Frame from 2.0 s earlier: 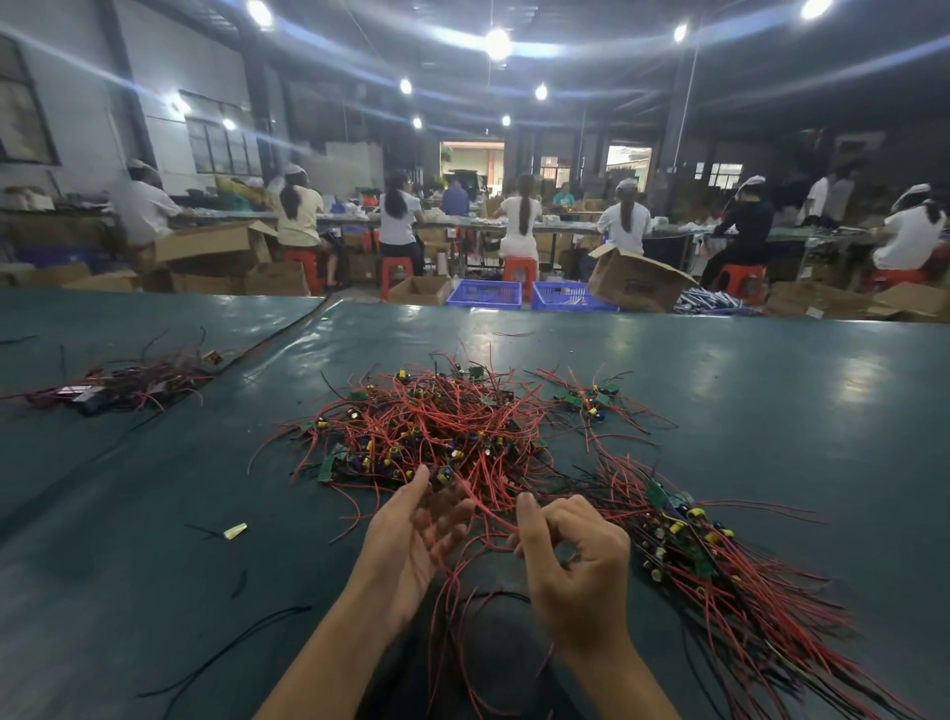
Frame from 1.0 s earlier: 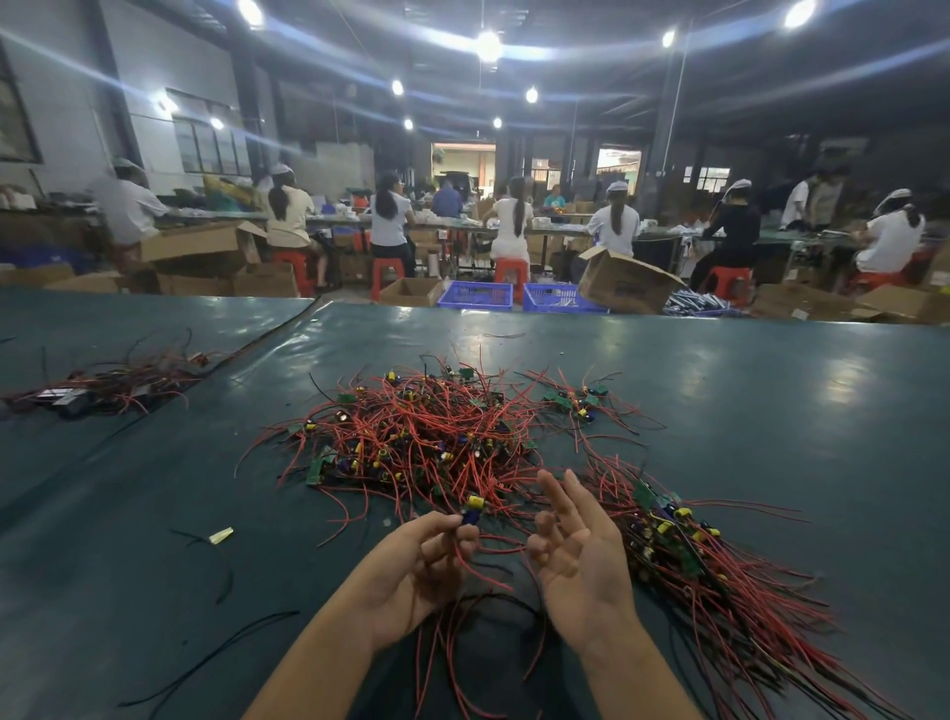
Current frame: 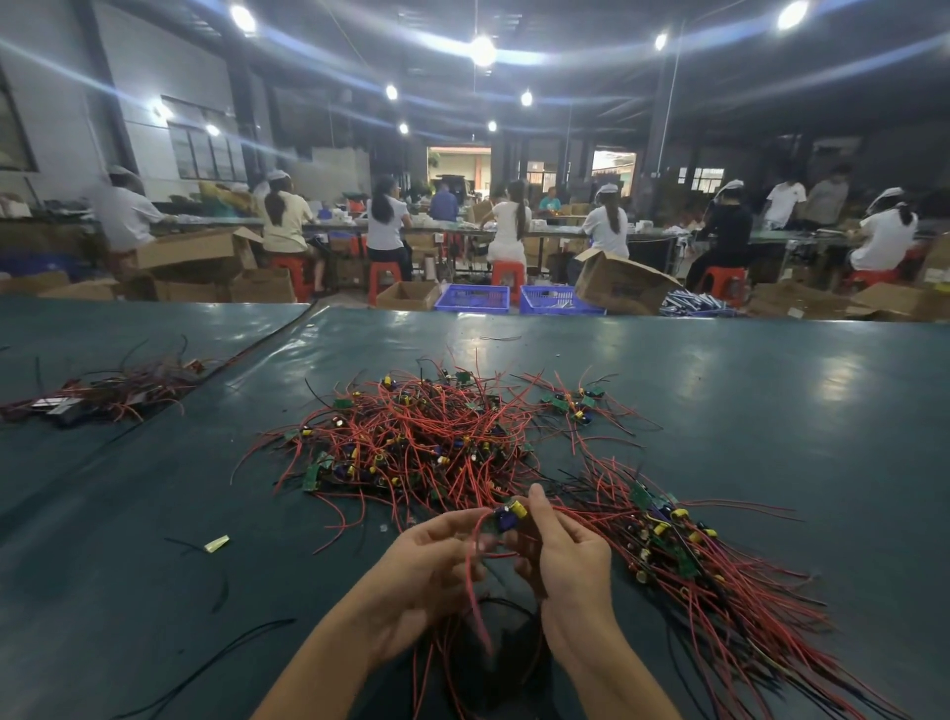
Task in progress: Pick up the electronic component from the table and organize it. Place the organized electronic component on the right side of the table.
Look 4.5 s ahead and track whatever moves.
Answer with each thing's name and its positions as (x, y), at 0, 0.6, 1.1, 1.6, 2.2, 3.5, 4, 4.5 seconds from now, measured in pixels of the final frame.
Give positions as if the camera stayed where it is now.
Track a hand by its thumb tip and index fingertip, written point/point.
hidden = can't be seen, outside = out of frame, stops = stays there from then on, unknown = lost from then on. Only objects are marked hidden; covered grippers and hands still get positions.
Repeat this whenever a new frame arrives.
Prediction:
small circuit board with red and black wires: (509, 515) (483, 517) (460, 530) (473, 536) (469, 535) (443, 474) (498, 561) (483, 513)
left hand: (488, 552)/(503, 528) (486, 513)/(483, 535) (487, 511)/(493, 547) (499, 523)/(469, 574) (495, 531)/(458, 578) (439, 479)/(457, 497) (495, 527)/(505, 571) (519, 534)/(514, 557)
right hand: (524, 486)/(501, 512) (478, 498)/(461, 531) (479, 517)/(471, 527) (505, 507)/(506, 514) (544, 497)/(540, 491) (597, 474)/(564, 483) (473, 511)/(449, 534) (497, 493)/(482, 510)

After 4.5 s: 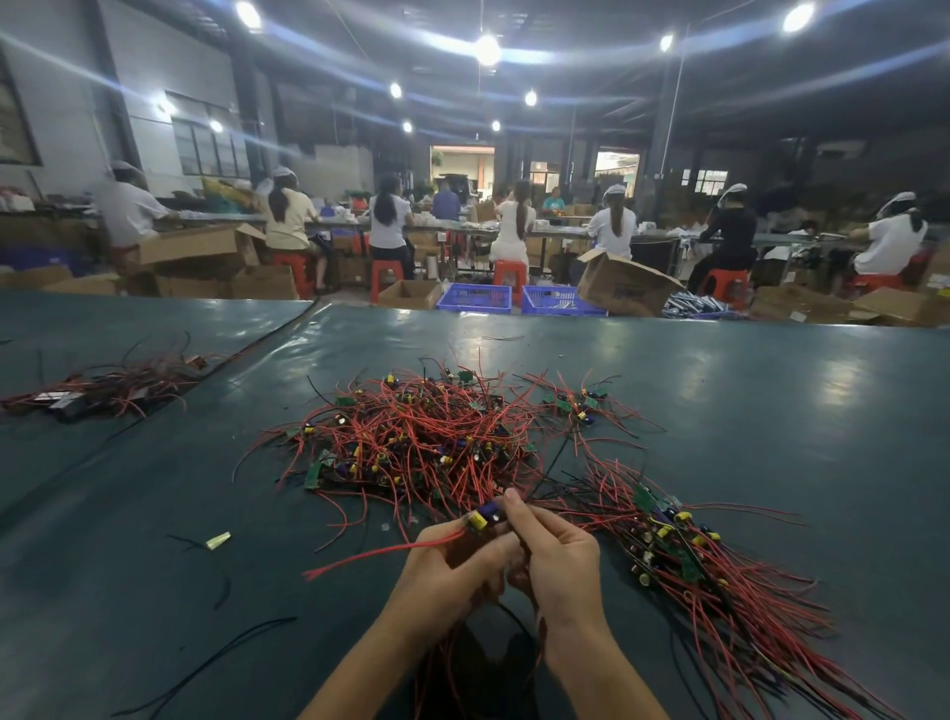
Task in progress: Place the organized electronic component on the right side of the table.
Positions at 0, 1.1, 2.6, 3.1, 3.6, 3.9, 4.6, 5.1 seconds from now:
small circuit board with red and black wires: (487, 514) (465, 544) (508, 519) (641, 473) (613, 518) (613, 518) hidden hidden
left hand: (523, 535)/(518, 558) (503, 513)/(500, 569) (513, 555)/(523, 513) (465, 537)/(456, 511) (454, 542)/(460, 529) (439, 510)/(438, 501) (383, 479)/(392, 538) (378, 470)/(411, 492)
right hand: (501, 493)/(486, 510) (532, 493)/(518, 500) (516, 494)/(500, 529) (638, 474)/(652, 457) (494, 526)/(505, 484) (480, 539)/(488, 498) (408, 468)/(414, 472) (433, 507)/(422, 517)

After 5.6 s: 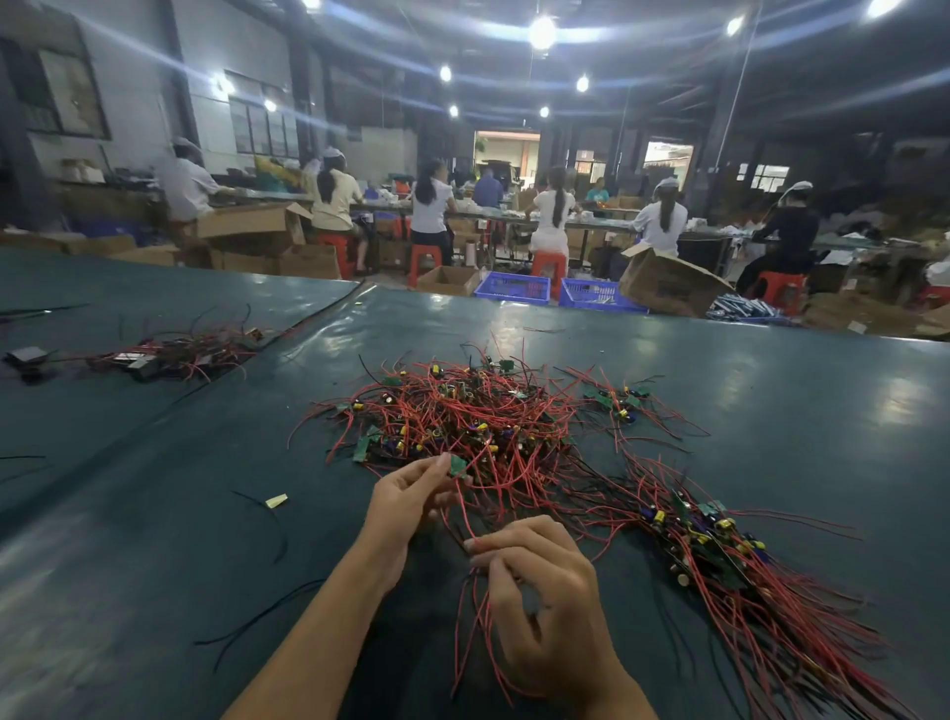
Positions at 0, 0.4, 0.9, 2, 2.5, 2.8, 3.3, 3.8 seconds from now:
small circuit board with red and black wires: (457, 468) (444, 447) (506, 484) (536, 514) (526, 508) (517, 529) (516, 537) (499, 519)
left hand: (451, 454)/(459, 471) (435, 449)/(454, 435) (499, 495)/(507, 460) (542, 518)/(542, 533) (532, 497)/(542, 531) (546, 509)/(541, 557) (549, 518)/(531, 568) (530, 500)/(509, 553)
right hand: (499, 546)/(473, 564) (548, 496)/(542, 486) (525, 494)/(503, 505) (545, 495)/(526, 526) (531, 506)/(516, 500) (549, 499)/(537, 490) (601, 492)/(601, 463) (621, 486)/(605, 466)

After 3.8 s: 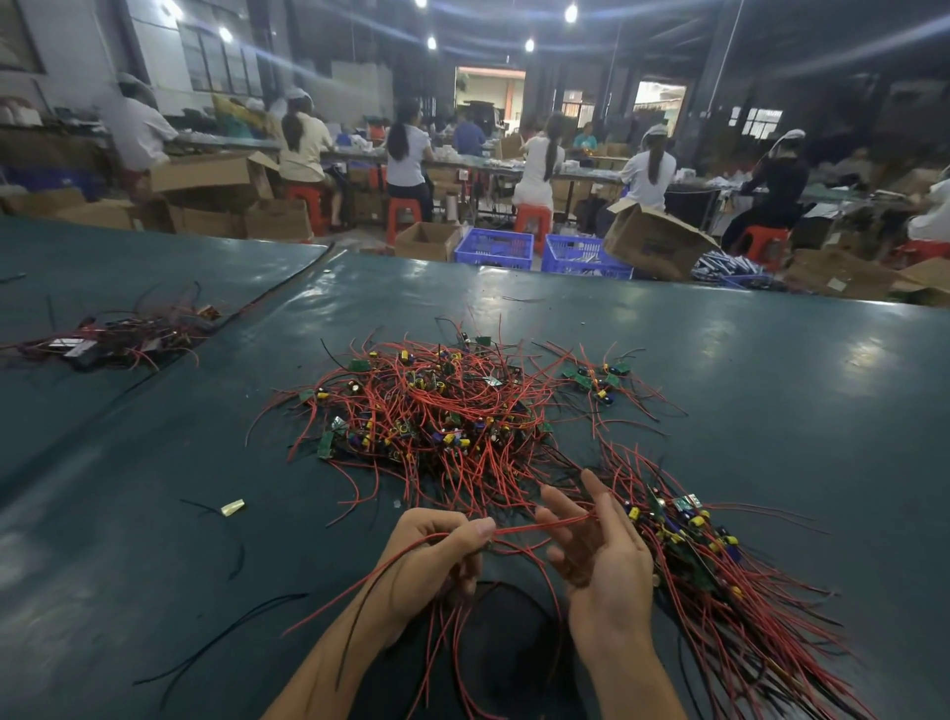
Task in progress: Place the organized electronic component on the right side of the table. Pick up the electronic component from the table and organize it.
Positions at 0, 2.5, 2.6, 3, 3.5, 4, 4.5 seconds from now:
small circuit board with red and black wires: (465, 534) (466, 522) (462, 518) (458, 517) (465, 526) (479, 534) (469, 507)
right hand: (593, 493)/(578, 472) (492, 524)/(494, 541) (493, 524)/(487, 528) (492, 524)/(483, 512) (535, 501)/(527, 500) (600, 495)/(596, 489) (497, 498)/(482, 503)

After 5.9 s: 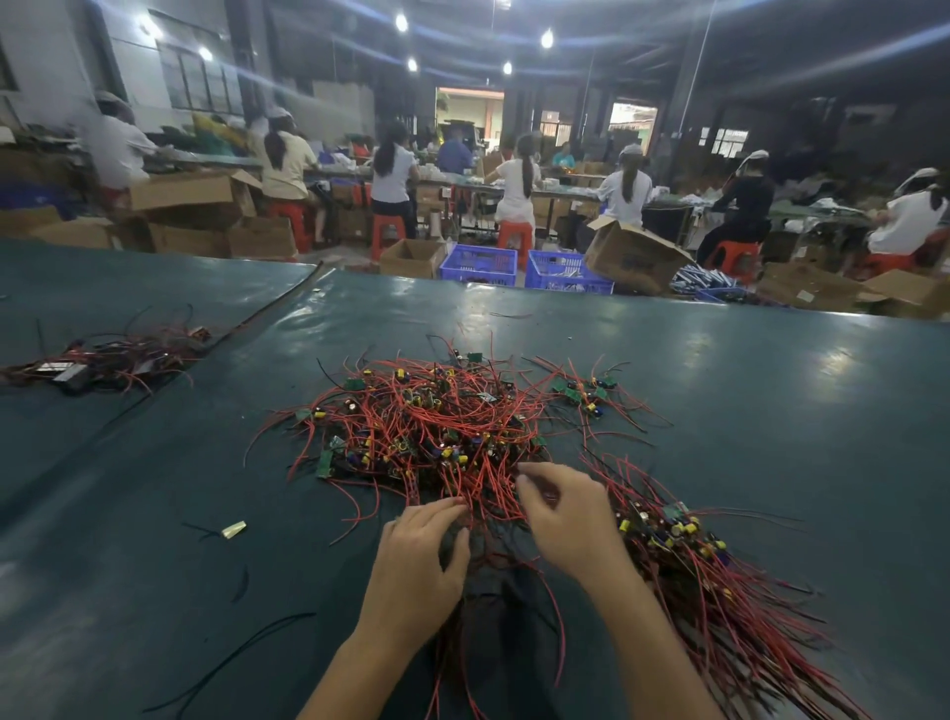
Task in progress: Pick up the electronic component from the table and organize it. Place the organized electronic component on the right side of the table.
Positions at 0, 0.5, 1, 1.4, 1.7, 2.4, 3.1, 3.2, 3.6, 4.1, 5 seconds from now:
small circuit board with red and black wires: hidden (474, 510) (472, 505) (484, 505) (500, 526) (498, 516) (491, 511) (488, 510) (489, 523) (490, 531) (463, 524)
left hand: (467, 526)/(469, 495) (465, 524)/(472, 534) (456, 498)/(466, 487) (468, 508)/(479, 485) (487, 526)/(497, 504) (471, 507)/(491, 498) (435, 477)/(481, 501) (428, 476)/(478, 485) (487, 498)/(489, 543) (509, 524)/(513, 558) (485, 513)/(475, 568)
right hand: (519, 478)/(513, 469) (481, 507)/(477, 492) (515, 523)/(494, 514) (507, 513)/(496, 519) (516, 510)/(508, 512) (511, 513)/(491, 510) (512, 514)/(494, 498) (510, 515)/(499, 492) (504, 521)/(494, 501) (504, 520)/(493, 517) (584, 502)/(572, 486)

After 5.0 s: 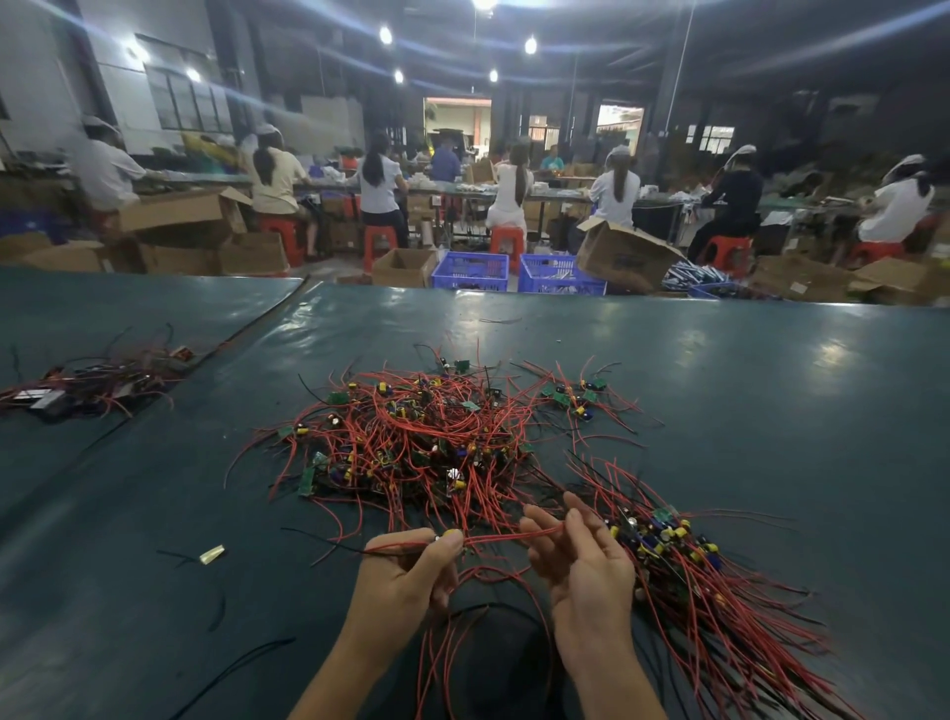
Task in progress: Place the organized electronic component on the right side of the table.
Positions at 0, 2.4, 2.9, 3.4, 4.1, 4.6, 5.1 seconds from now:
small circuit board with red and black wires: (441, 542) (437, 539) (459, 549) (471, 555) (455, 545) (445, 518) (551, 489)
right hand: (567, 512)/(555, 496) (462, 545)/(450, 523) (478, 541)/(478, 524) (543, 515)/(544, 483) (563, 500)/(555, 492) (490, 514)/(480, 515) (533, 497)/(543, 474)

